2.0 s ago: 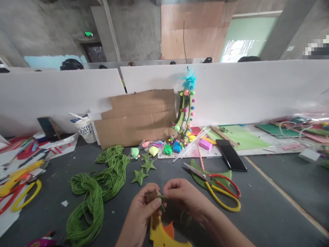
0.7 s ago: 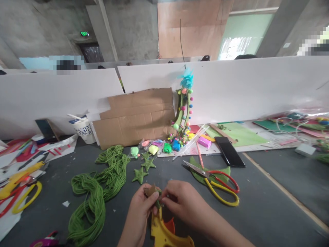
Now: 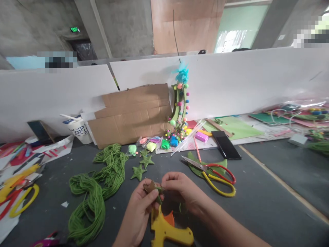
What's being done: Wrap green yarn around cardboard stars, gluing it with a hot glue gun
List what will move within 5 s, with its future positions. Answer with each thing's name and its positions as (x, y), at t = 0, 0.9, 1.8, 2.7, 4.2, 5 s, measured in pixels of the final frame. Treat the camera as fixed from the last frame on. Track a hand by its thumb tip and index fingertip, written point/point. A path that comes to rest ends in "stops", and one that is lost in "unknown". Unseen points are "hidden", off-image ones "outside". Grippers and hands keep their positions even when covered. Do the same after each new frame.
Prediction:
cardboard star partly wrapped in green yarn: (153, 189) (146, 185) (153, 189) (157, 190) (151, 190) (132, 182)
strand of green yarn: (170, 197) (155, 187) (172, 197) (181, 203) (159, 187) (159, 175)
left hand: (160, 190)/(156, 190) (153, 185)/(150, 184) (158, 188)/(157, 189) (164, 191)/(160, 192) (158, 187)/(152, 190) (140, 177)/(135, 182)
right hand: (161, 185)/(164, 188) (159, 190)/(155, 193) (166, 186)/(164, 190) (169, 189)/(169, 195) (163, 190)/(161, 198) (175, 199)/(172, 192)

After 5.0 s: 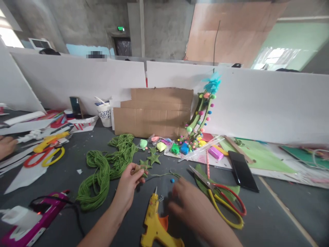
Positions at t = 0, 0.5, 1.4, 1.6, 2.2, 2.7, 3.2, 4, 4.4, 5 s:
cardboard star partly wrapped in green yarn: (139, 172) (143, 175) (150, 180) (149, 180) (149, 180) (149, 180) (150, 180) (148, 180) (149, 179) (152, 184)
yellow hot glue gun: (155, 227) (166, 206) (178, 192) (177, 193) (177, 192) (178, 191) (179, 190) (154, 222) stops
strand of green yarn: (164, 174) (172, 174) (175, 174) (175, 173) (175, 173) (175, 173) (175, 173) (177, 177) (188, 186) (188, 183)
left hand: (146, 169)/(141, 172) (149, 173)/(145, 174) (154, 180)/(152, 180) (154, 180)/(152, 180) (155, 180)/(153, 180) (155, 180)/(153, 181) (156, 180)/(153, 181) (155, 179)/(150, 180) (155, 181)/(149, 182) (159, 186)/(156, 185)
right hand: (174, 202)/(173, 195) (168, 221)/(167, 210) (171, 197)/(167, 193) (172, 197)/(166, 193) (171, 197)/(165, 191) (171, 196)/(167, 198) (172, 195)/(168, 197) (166, 222)/(161, 208) (160, 185)/(157, 187) (164, 190)/(163, 194)

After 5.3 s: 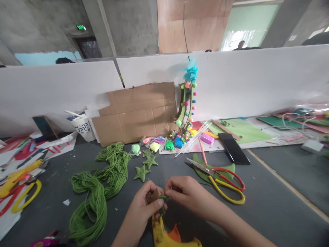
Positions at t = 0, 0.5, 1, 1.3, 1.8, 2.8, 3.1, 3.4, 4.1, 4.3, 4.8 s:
cardboard star partly wrapped in green yarn: (155, 197) (160, 204) (158, 195) (157, 197) (155, 197) (160, 207) (163, 208) (159, 209) (151, 192) stops
strand of green yarn: (166, 197) (171, 204) (193, 182) (188, 182) (187, 182) (167, 205) (169, 207) (167, 207) (195, 186) (194, 185) (178, 200)
left hand: (165, 199)/(160, 198) (170, 207)/(166, 209) (161, 196)/(158, 191) (161, 195)/(158, 190) (161, 195)/(158, 192) (170, 211)/(169, 210) (169, 217)/(166, 209) (167, 212)/(164, 208) (155, 188)/(153, 185) (155, 188)/(152, 188) (154, 190)/(150, 188)
right hand: (170, 193)/(169, 198) (176, 203)/(176, 204) (163, 193)/(164, 198) (165, 197)/(162, 204) (165, 197)/(164, 207) (173, 201)/(173, 206) (176, 205)/(177, 210) (169, 204)/(172, 204) (166, 200)/(163, 204) (169, 201)/(165, 205) (173, 235)/(168, 234)

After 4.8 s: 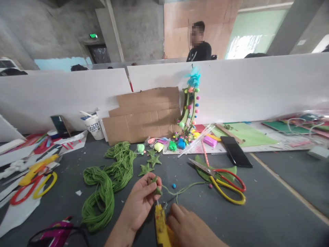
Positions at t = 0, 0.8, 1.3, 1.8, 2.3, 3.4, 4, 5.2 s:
cardboard star partly wrapped in green yarn: (155, 187) (158, 194) (161, 198) (161, 198) (161, 197) (159, 188) (160, 188) (155, 188)
yellow hot glue gun: (163, 231) (206, 191) (204, 192) (203, 191) (203, 190) (198, 191) (198, 189) (166, 235)
strand of green yarn: (179, 193) (182, 182) (185, 182) (185, 182) (186, 182) (185, 183) (185, 183) (168, 194)
left hand: (158, 183)/(155, 181) (160, 188)/(156, 186) (164, 193)/(159, 190) (164, 193)/(159, 191) (164, 194)/(160, 191) (165, 185)/(160, 184) (164, 186)/(160, 185) (157, 183)/(153, 182)
right hand: (174, 228)/(170, 227) (200, 221)/(191, 213) (192, 212)/(195, 228) (190, 212)/(195, 227) (191, 211)/(195, 225) (187, 209)/(195, 221) (187, 206)/(198, 220) (165, 198)/(155, 181)

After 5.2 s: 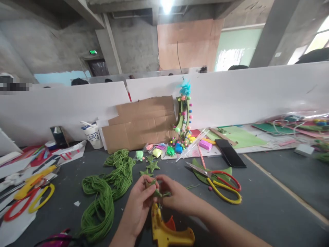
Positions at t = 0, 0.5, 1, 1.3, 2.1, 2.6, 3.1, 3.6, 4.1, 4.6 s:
cardboard star partly wrapped in green yarn: (154, 189) (156, 187) (154, 189) (152, 188) (155, 191) (160, 197) (167, 207) (166, 207) (164, 207) (163, 204)
strand of green yarn: (167, 195) (182, 201) (197, 187) (198, 188) (161, 188) (174, 195) (173, 207) (172, 209) (171, 209) (169, 203)
left hand: (156, 184)/(152, 184) (158, 185)/(153, 185) (157, 185)/(151, 185) (156, 186)/(148, 186) (161, 188)/(156, 187) (169, 199)/(166, 197) (177, 216)/(174, 212) (175, 212)/(168, 205) (172, 214)/(167, 207) (169, 209)/(164, 204)
right hand: (165, 199)/(155, 183) (180, 179)/(173, 175) (164, 189)/(160, 190) (165, 192)/(162, 199) (169, 192)/(169, 201) (176, 199)/(178, 205) (181, 204)/(178, 208) (174, 205)/(174, 205) (170, 205)/(172, 204) (170, 204)/(171, 205)

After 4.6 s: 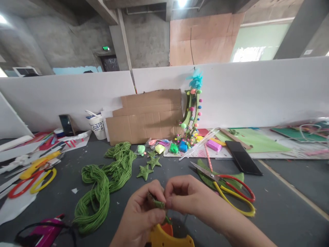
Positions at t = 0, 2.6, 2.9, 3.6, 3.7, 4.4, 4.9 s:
cardboard star partly wrapped in green yarn: (158, 205) hidden (159, 196) (159, 196) (159, 195) (158, 194) (168, 210)
strand of green yarn: (166, 205) hidden (169, 196) (166, 193) (167, 193) (168, 192) (176, 210)

